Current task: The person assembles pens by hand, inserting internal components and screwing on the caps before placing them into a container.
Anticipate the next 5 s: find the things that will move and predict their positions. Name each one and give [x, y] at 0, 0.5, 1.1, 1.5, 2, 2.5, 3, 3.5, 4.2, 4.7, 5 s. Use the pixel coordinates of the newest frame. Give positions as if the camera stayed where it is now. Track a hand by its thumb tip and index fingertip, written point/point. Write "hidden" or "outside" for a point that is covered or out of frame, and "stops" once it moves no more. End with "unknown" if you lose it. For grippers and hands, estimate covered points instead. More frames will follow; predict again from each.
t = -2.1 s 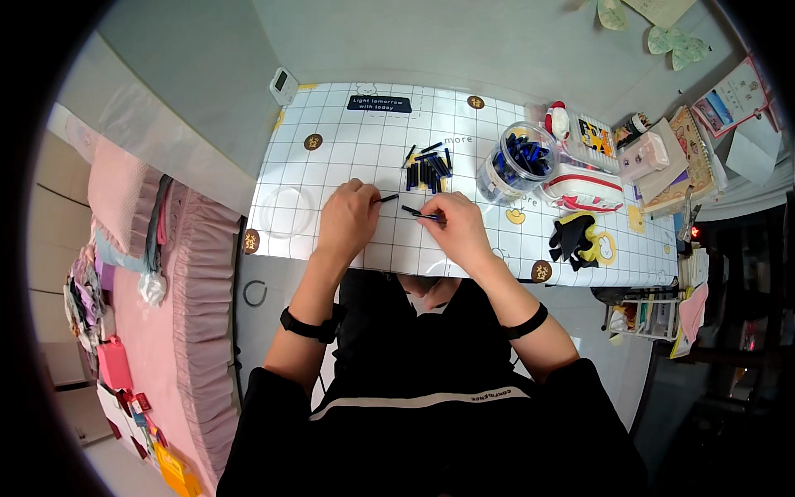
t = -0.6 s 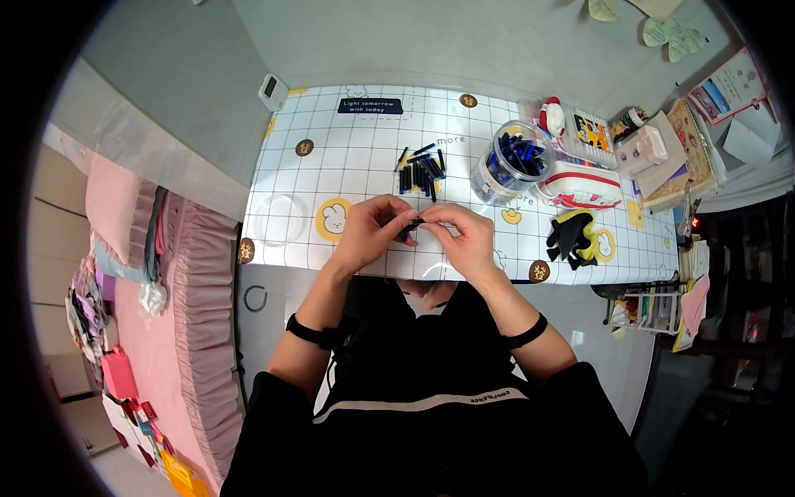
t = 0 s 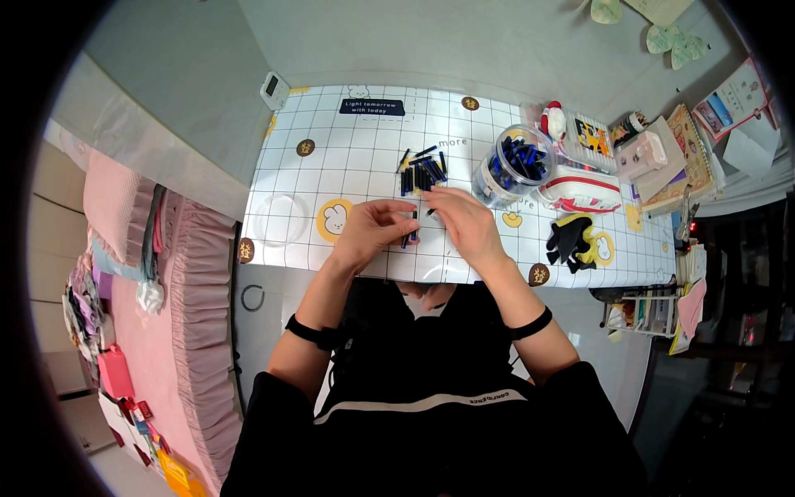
bunch of blue ink cartridges: [409, 231] [403, 203] [399, 207] [419, 201] [415, 200] [417, 206] [414, 212] [414, 216] [436, 206] [507, 138] [501, 142]
left hand: [439, 217]/[437, 208] [425, 202]/[423, 191] [431, 204]/[428, 194] [438, 208]/[436, 196] [432, 207]/[428, 194] [436, 212]/[434, 200] [432, 215]/[431, 199] [433, 220]/[431, 210] [454, 214]/[459, 199] [518, 142]/[522, 133] [458, 124]/[463, 110]
right hand: [460, 210]/[454, 199] [463, 217]/[451, 205] [468, 211]/[459, 205] [445, 202]/[446, 191] [445, 204]/[442, 195] [446, 210]/[449, 196] [444, 214]/[442, 200] [441, 216]/[440, 201] [465, 215]/[469, 197] [543, 149]/[545, 138] [551, 162]/[555, 150]

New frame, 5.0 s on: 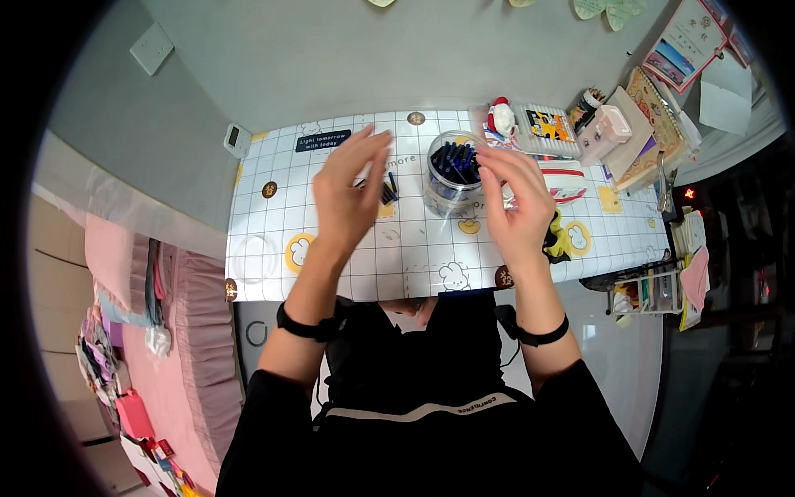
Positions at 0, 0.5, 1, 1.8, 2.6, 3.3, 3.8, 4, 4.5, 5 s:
bunch of blue ink cartridges: [390, 189] [388, 195] [397, 221] [399, 232] [394, 251] [396, 243] [386, 244] [379, 248] [393, 241] [397, 233]
left hand: [409, 150]/[412, 135] [407, 227]/[411, 203] [410, 228]/[415, 206] [402, 235]/[404, 228] [393, 249]/[406, 245] [422, 248]/[407, 234] [402, 252]/[396, 240] [391, 254]/[386, 242] [399, 247]/[400, 238] [413, 233]/[410, 221]
right hand: [507, 168]/[508, 155] [421, 208]/[417, 179] [442, 231]/[424, 213] [438, 233]/[435, 221] [439, 240]/[420, 236] [442, 224]/[432, 208] [418, 235]/[418, 229] [418, 237]/[415, 237] [436, 237]/[427, 232] [425, 232]/[424, 221]

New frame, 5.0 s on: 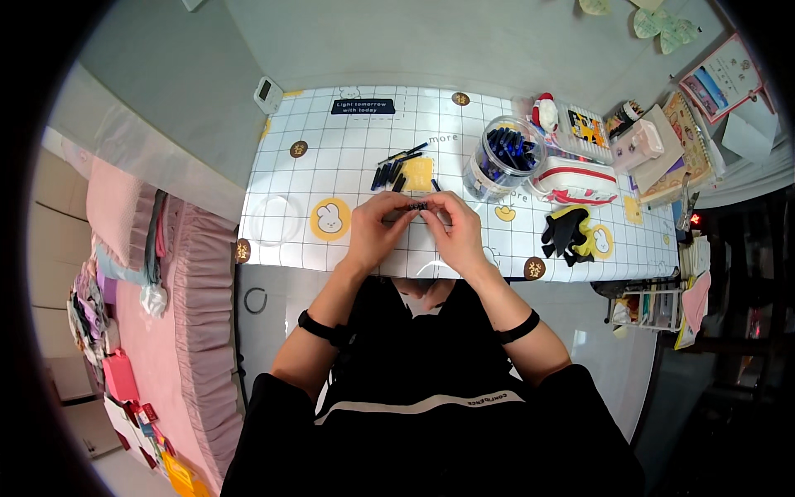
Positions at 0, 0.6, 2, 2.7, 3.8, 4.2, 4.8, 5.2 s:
bunch of blue ink cartridges: [419, 206] [417, 213] [494, 136] [499, 144] hidden hidden hidden hidden
bunch of blue ink cartridges: [386, 175] [386, 175] [386, 175] [386, 175] [381, 193] [385, 188] [382, 188] [378, 190]
left hand: [436, 209]/[434, 196] [438, 218]/[439, 200] [507, 144]/[516, 132] [388, 163]/[386, 146] [407, 199]/[406, 181] [415, 194]/[408, 174] [408, 192]/[404, 173] [400, 191]/[400, 181]
right hand: [448, 209]/[449, 197] [449, 214]/[447, 199] [531, 150]/[531, 136] [454, 203]/[449, 182] [460, 201]/[444, 179] [439, 202]/[442, 193] [434, 204]/[436, 194] [445, 196]/[451, 188]

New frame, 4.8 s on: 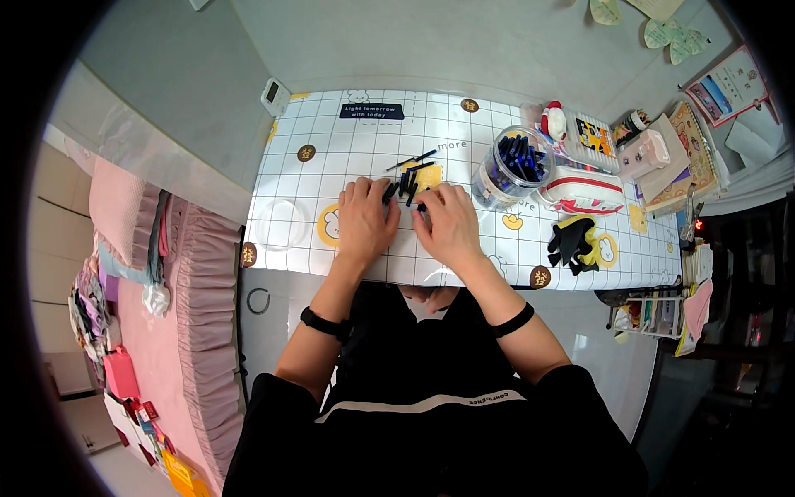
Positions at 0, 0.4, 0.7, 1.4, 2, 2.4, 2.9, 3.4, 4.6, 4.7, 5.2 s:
bunch of blue ink cartridges: [390, 193] [385, 193] [383, 212] [396, 209] [420, 208] [422, 210] [422, 214] [422, 215] [509, 139] [508, 138] [505, 146]
left hand: [414, 196]/[411, 177] [406, 195]/[406, 184] [400, 211]/[401, 200] [420, 215]/[422, 203] [440, 213]/[439, 201] [442, 213]/[442, 198] [439, 218]/[443, 202] [439, 218]/[441, 203] [521, 149]/[523, 135] [520, 148]/[522, 134] [414, 130]/[419, 119]
right hand: [440, 208]/[442, 198] [451, 200]/[457, 192] [464, 209]/[466, 201] [448, 209]/[453, 198] [450, 213]/[452, 200] [451, 213]/[451, 196] [451, 215]/[447, 196] [450, 215]/[448, 197] [538, 156]/[545, 141] [536, 156]/[542, 142] [499, 189]/[498, 175]

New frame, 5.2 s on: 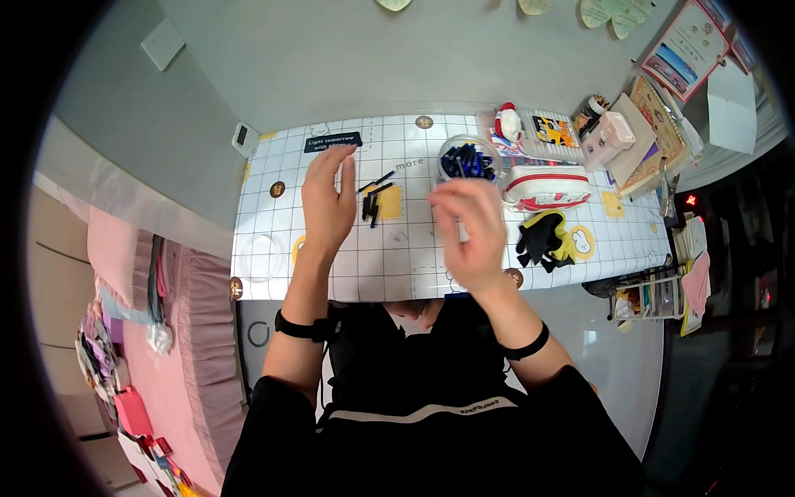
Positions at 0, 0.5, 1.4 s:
bunch of blue ink cartridges: [370, 207] [383, 207] [387, 222]
left hand: [378, 159]/[382, 147] [409, 215]/[402, 193] [400, 213]/[398, 210]
right hand: [465, 204]/[462, 191] [428, 199]/[419, 170] [437, 211]/[439, 201]

